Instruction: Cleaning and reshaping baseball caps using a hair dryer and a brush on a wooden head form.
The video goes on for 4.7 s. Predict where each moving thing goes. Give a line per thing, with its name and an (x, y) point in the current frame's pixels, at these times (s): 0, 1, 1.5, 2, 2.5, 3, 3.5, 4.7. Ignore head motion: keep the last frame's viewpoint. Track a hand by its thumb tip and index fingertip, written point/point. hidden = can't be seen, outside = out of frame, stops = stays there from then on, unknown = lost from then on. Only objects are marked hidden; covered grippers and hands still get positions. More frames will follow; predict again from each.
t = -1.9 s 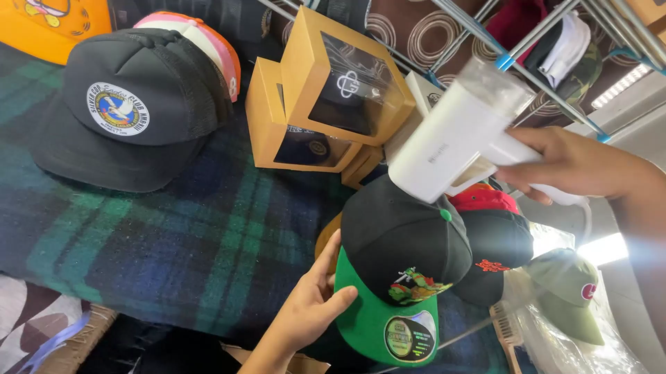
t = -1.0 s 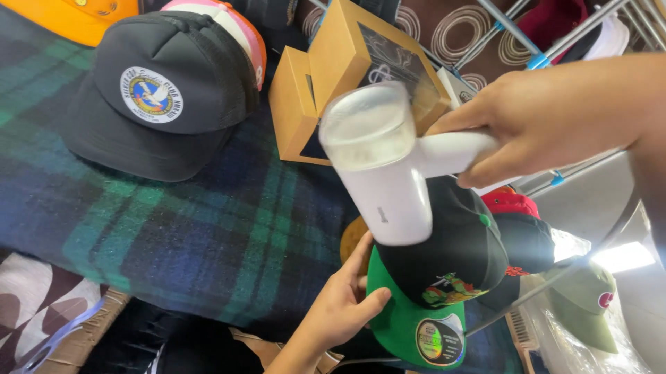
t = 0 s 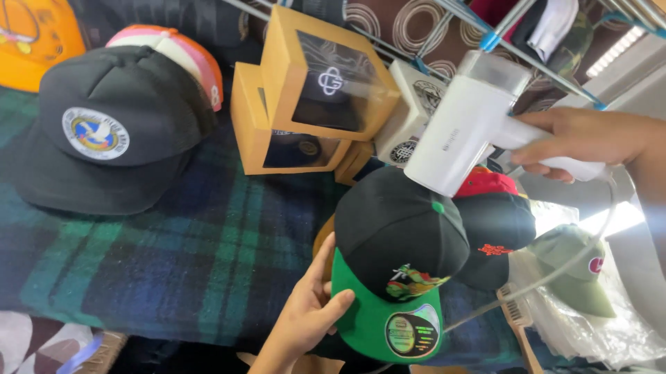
black cap with green brim and turtle design: (398, 260) (395, 257) (421, 258) (411, 257) (421, 254) (416, 254) (410, 250) (415, 247)
white handheld steamer dryer: (470, 127) (530, 263) (536, 241) (535, 265) (527, 253) (501, 241) (501, 304) (511, 301)
left hand: (351, 289)/(332, 234) (353, 289)/(362, 294) (441, 316)/(444, 338) (447, 319)/(448, 345) (443, 320)/(443, 359) (439, 319)/(440, 363) (436, 317)/(437, 351) (438, 317)/(449, 353)
right hand: (513, 163)/(530, 165) (532, 317)/(527, 322) (556, 306)/(540, 275) (580, 326)/(555, 292) (511, 300)/(514, 302) (491, 279)/(477, 266) (475, 337)/(471, 345) (470, 332)/(471, 358)

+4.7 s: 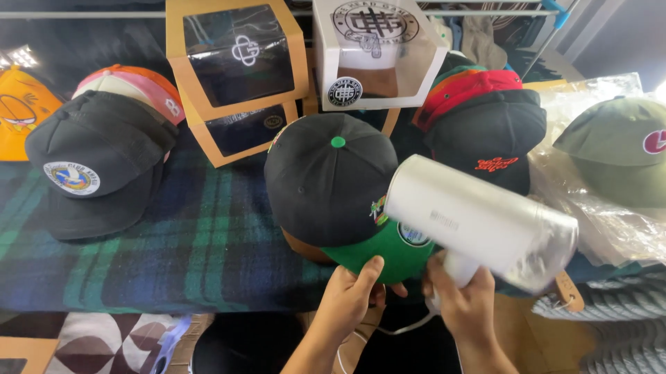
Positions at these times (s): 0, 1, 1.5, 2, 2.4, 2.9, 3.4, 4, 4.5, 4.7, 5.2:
black cap with green brim and turtle design: (343, 195) (347, 202) (347, 199) (350, 202) (348, 199) (348, 201) (343, 198) (343, 200) (345, 199) (343, 200) (322, 211)
white handheld steamer dryer: (475, 223) (419, 101) (407, 78) (296, 51) (273, 59) (283, 61) (415, 69) (485, 200) (407, 142) (409, 150) (405, 166)
left hand: (379, 259)/(397, 292) (378, 262)/(391, 299) (378, 263)/(391, 301) (379, 263)/(393, 299) (376, 262)/(387, 294) (378, 261)/(385, 290) (374, 261)/(386, 282) (376, 260)/(389, 280) (376, 263)/(388, 291) (389, 270)/(387, 307) (275, 279)/(276, 305)
right hand: (430, 266)/(433, 292) (472, 161)/(471, 149) (461, 125)/(474, 125) (377, 75)/(388, 71) (362, 89)/(371, 83) (364, 81)/(373, 73) (448, 120)/(455, 115) (465, 251)/(459, 246) (400, 171)/(390, 182) (401, 175)/(395, 184) (434, 184)/(432, 183)

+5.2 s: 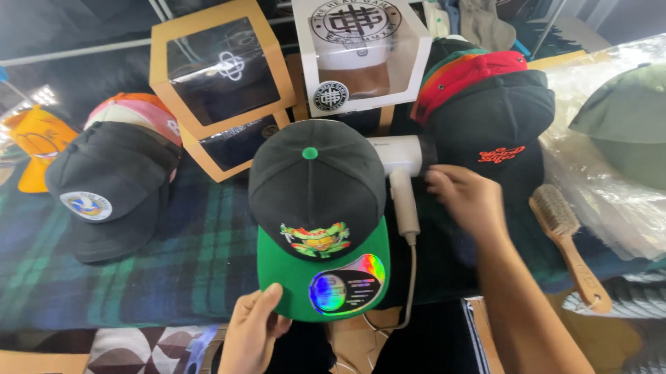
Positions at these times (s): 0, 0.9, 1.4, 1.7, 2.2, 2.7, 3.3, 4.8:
wooden bristle brush: (568, 244) (488, 229) (451, 222) (494, 211) (274, 173) (246, 170) (346, 86) (378, 119)
left hand: (277, 287)/(279, 313) (246, 207)/(265, 176) (255, 213)/(264, 182) (241, 206)/(267, 182) (256, 207)/(271, 186) (254, 216)/(274, 183) (268, 240)/(270, 182) (270, 243)/(268, 188)
right hand: (435, 179)/(435, 177) (493, 244)/(495, 257) (458, 230)/(464, 216) (526, 234)/(516, 207) (318, 182)/(281, 182) (240, 144)/(251, 143) (335, 82)/(352, 85) (438, 152)/(389, 126)

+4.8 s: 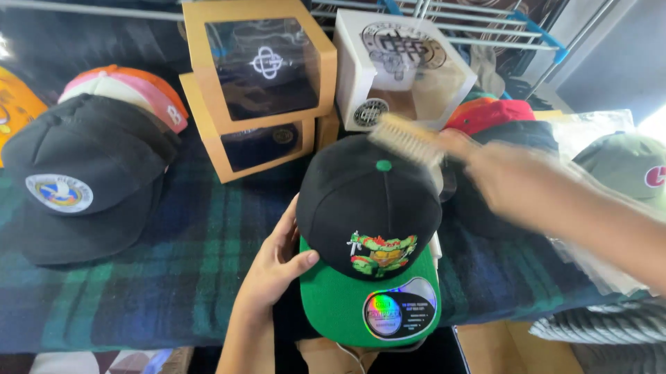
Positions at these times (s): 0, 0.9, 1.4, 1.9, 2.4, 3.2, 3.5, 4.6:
black cap with green brim and turtle design: (369, 237) (370, 232) (370, 238) (362, 234) (361, 229) (364, 230) (360, 219) (360, 238)
wooden bristle brush: (427, 141) (402, 131) (519, 166) outside (316, 269) (448, 280) (297, 261) (446, 206)
left hand: (317, 257)/(302, 196) (316, 254)/(297, 191) (315, 256)/(300, 193) (310, 254)/(299, 197) (256, 217)/(301, 199) (264, 219)/(303, 197) (241, 213)/(296, 203) (308, 250)/(299, 198)
right hand: (489, 181)/(441, 150) (423, 127)/(414, 142) (592, 208)/(546, 179) outside/(529, 349) (364, 302)/(324, 271) (523, 296)/(467, 284) (338, 290)/(305, 267) (461, 252)/(474, 218)

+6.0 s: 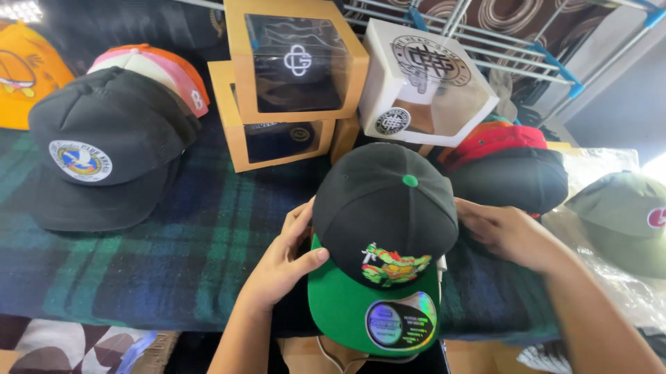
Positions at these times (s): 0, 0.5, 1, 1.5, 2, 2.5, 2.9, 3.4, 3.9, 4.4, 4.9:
black cap with green brim and turtle design: (382, 247) (380, 249) (373, 245) (370, 246) (359, 240) (378, 245) (377, 231) (385, 240) (386, 246) (384, 253) (377, 248)
wooden bristle brush: hidden (404, 143) (443, 175) (386, 156) (374, 144) (439, 112) (370, 260) (477, 269) (420, 159) (450, 177) (467, 206)
left hand: (329, 255)/(320, 199) (326, 255)/(318, 201) (323, 252)/(314, 195) (321, 256)/(306, 197) (316, 258)/(288, 192) (329, 258)/(313, 200) (327, 264)/(319, 203) (327, 260)/(324, 205) (325, 268)/(324, 209) stops
right hand: (468, 224)/(451, 201) (437, 171)/(426, 157) (485, 183)/(455, 163) (416, 157)/(368, 155) (370, 136)/(374, 142) (468, 107)/(444, 99) (425, 270)/(370, 255) (537, 254)/(525, 245) (474, 199)/(446, 177) (489, 218)/(476, 200) (497, 242)/(488, 220)

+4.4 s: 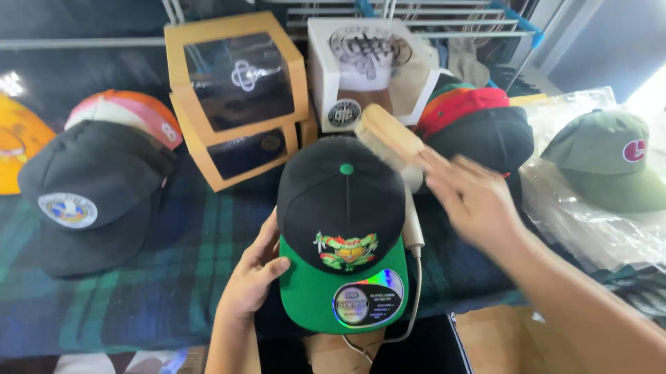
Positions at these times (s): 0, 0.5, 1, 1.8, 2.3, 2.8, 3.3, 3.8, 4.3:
black cap with green brim and turtle design: (342, 231) (338, 227) (338, 227) (350, 226) (335, 208) (339, 203) (335, 198) (335, 203) (335, 205)
wooden bristle brush: (404, 148) (437, 172) (465, 226) (479, 238) stops
left hand: (287, 255)/(284, 200) (290, 253)/(285, 200) (290, 253)/(285, 201) (291, 201)/(281, 163) (264, 179)/(287, 172) (271, 192)/(268, 158) (276, 136)/(292, 115) (268, 161)/(288, 133) (277, 192)/(280, 137)
right hand: (431, 180)/(417, 165) (458, 202)/(451, 182) (478, 222)/(474, 202) (399, 155)/(370, 137) (386, 151)/(369, 149) (398, 149)/(376, 131) (389, 152)/(368, 135) (383, 149)/(367, 131) (372, 163)/(383, 176)

